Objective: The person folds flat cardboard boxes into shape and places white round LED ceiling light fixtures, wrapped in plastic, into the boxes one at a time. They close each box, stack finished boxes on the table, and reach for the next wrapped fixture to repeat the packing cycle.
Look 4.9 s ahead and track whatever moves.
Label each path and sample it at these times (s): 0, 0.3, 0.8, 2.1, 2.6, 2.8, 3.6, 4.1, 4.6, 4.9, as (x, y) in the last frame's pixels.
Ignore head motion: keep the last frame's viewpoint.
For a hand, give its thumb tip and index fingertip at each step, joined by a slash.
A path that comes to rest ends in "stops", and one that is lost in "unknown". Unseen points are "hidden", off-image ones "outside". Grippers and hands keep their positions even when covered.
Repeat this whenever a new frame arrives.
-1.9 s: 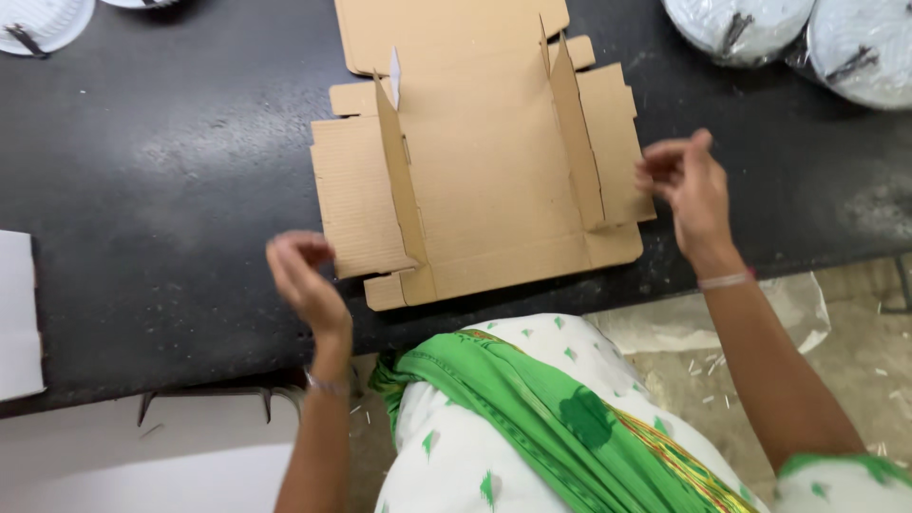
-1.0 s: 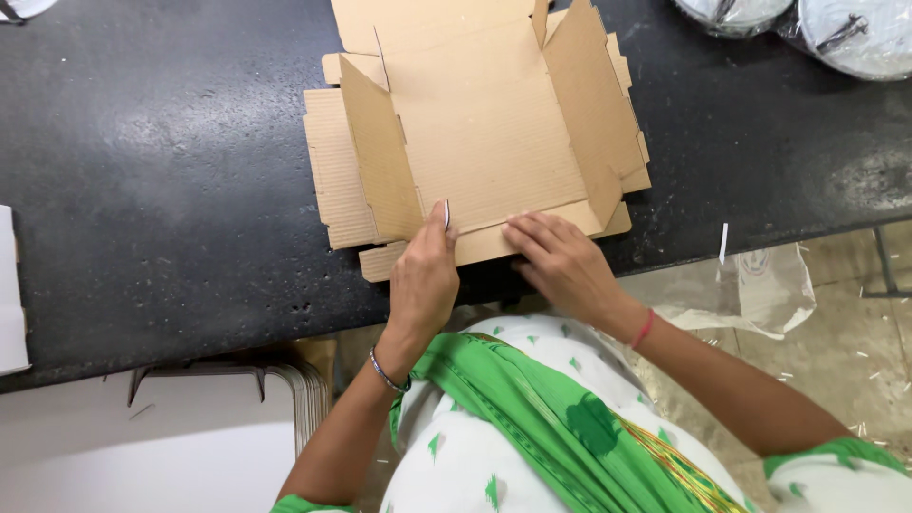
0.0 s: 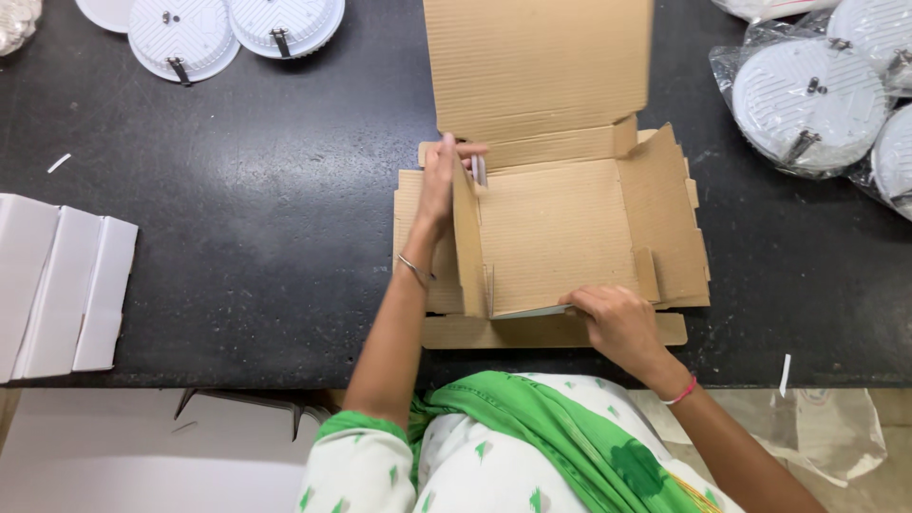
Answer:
white and brown cardboard box: (553, 225) (555, 228) (568, 232) (596, 193) (595, 191) (588, 194) (543, 180) (541, 186) (538, 182) (540, 166)
left hand: (445, 132)/(483, 150) (440, 158)/(455, 156) (493, 198)/(469, 170) (566, 265)/(555, 248) (560, 260)/(553, 256) (514, 225)/(515, 220) (502, 252)/(510, 243) (545, 279)/(518, 256) (529, 274)/(531, 241) (527, 239)/(531, 220)
right hand: (582, 311)/(567, 304) (583, 311)/(568, 305) (551, 325)/(528, 316) (599, 284)/(591, 261) (588, 276)/(596, 266) (555, 301)/(569, 284) (630, 273)/(610, 242) (641, 302)/(625, 223) (637, 242)/(599, 222) (635, 221)/(601, 211)

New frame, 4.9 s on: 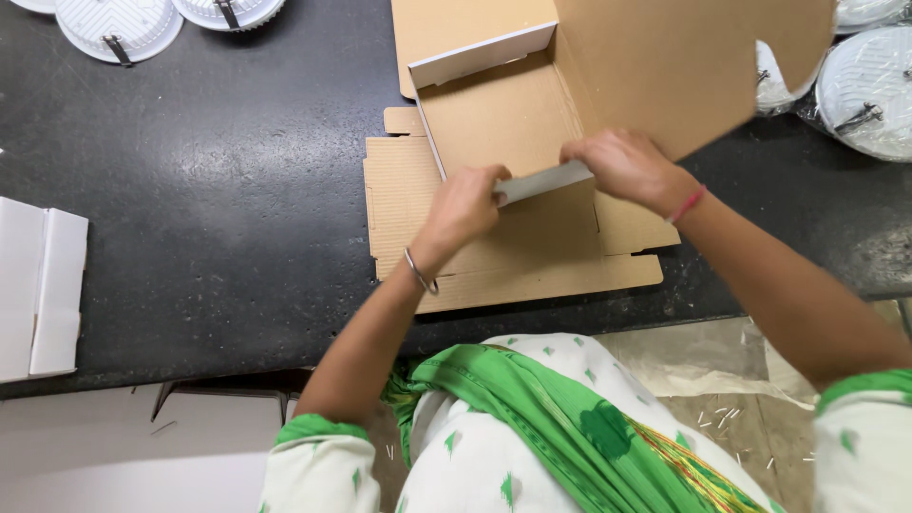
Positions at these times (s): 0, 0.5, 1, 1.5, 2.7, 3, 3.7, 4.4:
white and brown cardboard box: (506, 121) (500, 119) (495, 123) (484, 155) (509, 164) (509, 164) (511, 182) (515, 160)
plastic-wrapped round LED light: (774, 83) (774, 83) (774, 83) (777, 38) (506, 176) (507, 177) hidden hidden
left hand: (499, 196)/(502, 178) (497, 184)/(499, 168) (526, 190)/(497, 196) (521, 231)/(541, 194) (468, 301)/(479, 269) (396, 37)/outside (416, 190)/(420, 185) (445, 233)/(427, 177)
right hand: (602, 168)/(569, 163) (577, 169)/(555, 143) (532, 193)/(552, 173) (695, 84)/(742, 28) (530, 220)/(521, 191) outside (616, 185)/(595, 163) (609, 209)/(607, 158)

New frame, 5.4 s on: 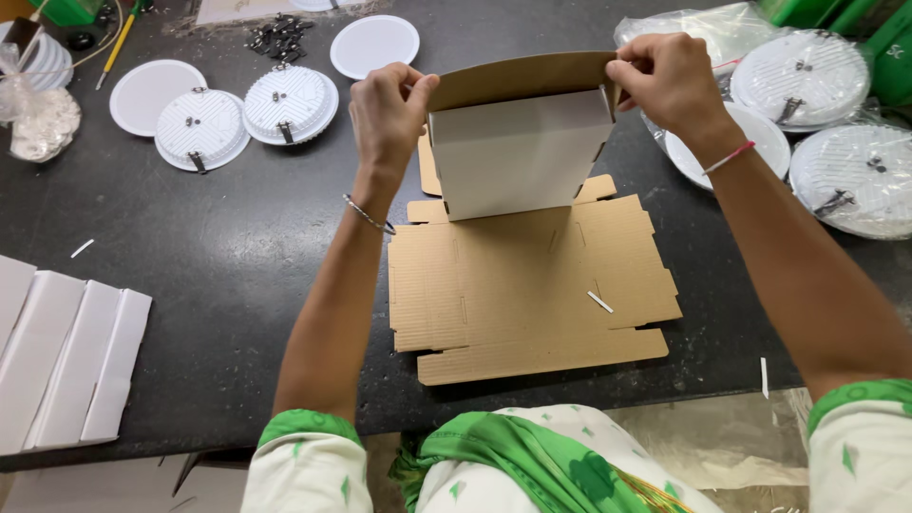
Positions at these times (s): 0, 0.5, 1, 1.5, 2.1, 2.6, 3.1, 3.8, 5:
white and brown cardboard box: (520, 145) (521, 143) (521, 155) (521, 157) (521, 260) (323, 285) outside outside hidden
left hand: (432, 74)/(427, 84) (436, 95)/(428, 100) (450, 150)/(432, 133) (462, 146)/(431, 133) (512, 306)/(495, 302) (238, 375)/(248, 368) outside unknown
right hand: (614, 65)/(612, 63) (618, 82)/(613, 67) (630, 163)/(628, 148) (526, 265)/(537, 215) (715, 336)/(718, 321) (643, 325)/(650, 345) (534, 315)/(542, 320) (555, 326)/(561, 317) (675, 283)/(675, 266)

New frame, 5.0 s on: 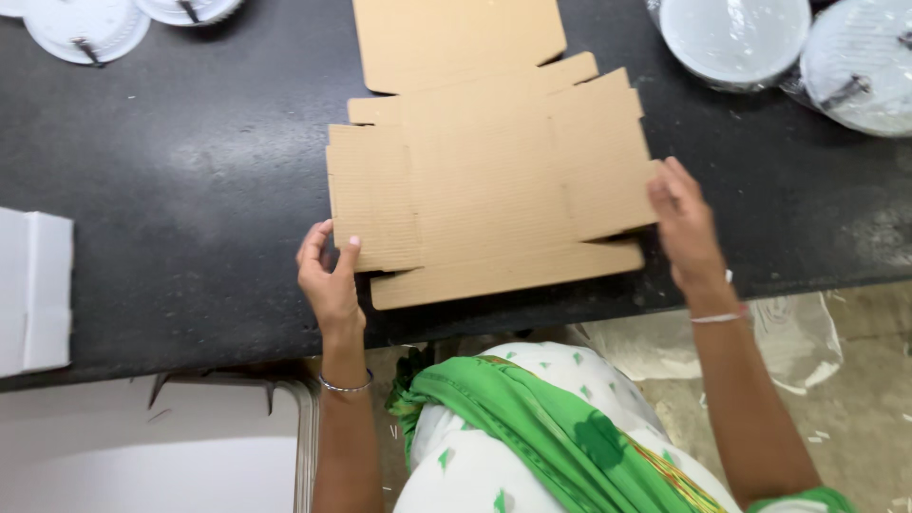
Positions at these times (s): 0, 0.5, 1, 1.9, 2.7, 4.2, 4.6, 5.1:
white and brown cardboard box: (487, 178) (485, 169) (481, 166) (481, 171) (479, 177) (476, 157) (487, 155) (489, 166)
left hand: (354, 241)/(329, 224) (410, 244)/(400, 216) (510, 255)/(479, 201) (411, 125)/(393, 99) (387, 78)/(401, 100) (447, 260)/(431, 222) (336, 87)/(371, 80) (359, 95)/(407, 113)
right hand: (654, 186)/(657, 167) (606, 218)/(606, 198) (485, 242)/(522, 195) (521, 104)/(558, 69) (533, 67)/(532, 85) (529, 262)/(506, 248) (535, 246)/(525, 239) (538, 246)/(523, 242)

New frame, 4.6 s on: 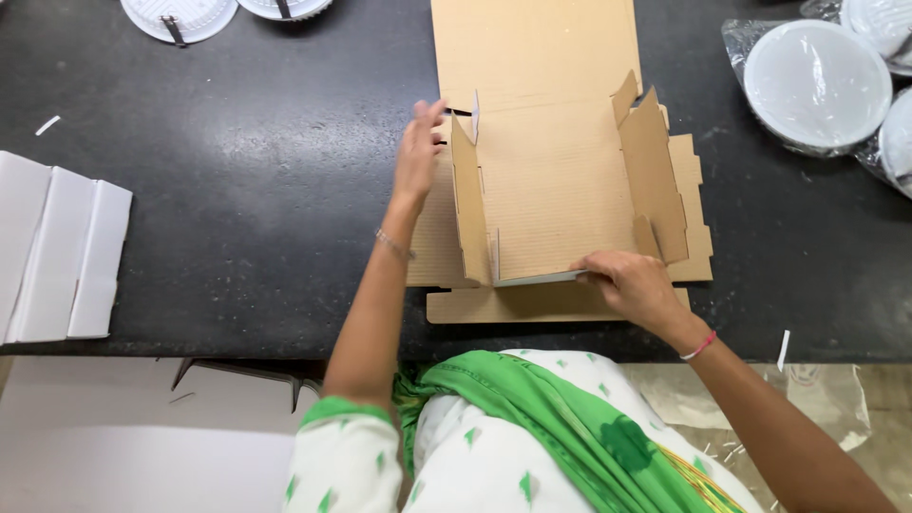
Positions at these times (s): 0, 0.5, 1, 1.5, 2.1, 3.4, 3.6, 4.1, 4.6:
white and brown cardboard box: (553, 185) (551, 198) (561, 200) (571, 203) (587, 172) (540, 147) (537, 160) (536, 150) (535, 145)
left hand: (417, 102)/(445, 98) (433, 111)/(473, 133) (481, 163)/(456, 127) (501, 165)/(467, 139) (509, 219)/(477, 207) (517, 238)/(528, 232) (483, 210)/(492, 215) (536, 250)/(523, 225) (527, 223)/(520, 222)
right hand: (584, 278)/(575, 269) (586, 278)/(571, 271) (578, 291)/(544, 265) (564, 295)/(556, 283) (562, 263)/(554, 231) (670, 180)/(652, 156) (635, 207)/(630, 198) (640, 216)/(620, 206) (616, 215)/(595, 205)

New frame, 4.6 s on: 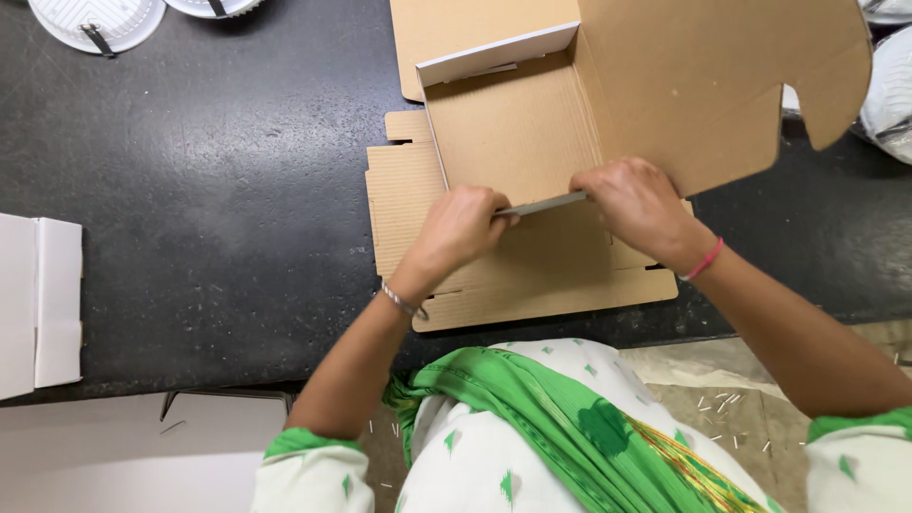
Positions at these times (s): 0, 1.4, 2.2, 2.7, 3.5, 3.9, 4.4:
white and brown cardboard box: (510, 131) (531, 156) (555, 174) (543, 172) (556, 169) stops
plastic-wrapped round LED light: (800, 55) (800, 55) (800, 55) (800, 55) (847, 76) (589, 166) (550, 174)
left hand: (510, 217)/(503, 216) (595, 257)/(581, 208) (538, 246)/(536, 242) (542, 253)/(551, 246) (403, 215)/(402, 204) (423, 180)/(425, 170) (423, 47)/outside
right hand: (602, 199)/(579, 191) (621, 168)/(606, 146) (479, 152)/(489, 142) (757, 168)/(777, 149) outside (674, 156)/(663, 135) (721, 47)/(733, 18)

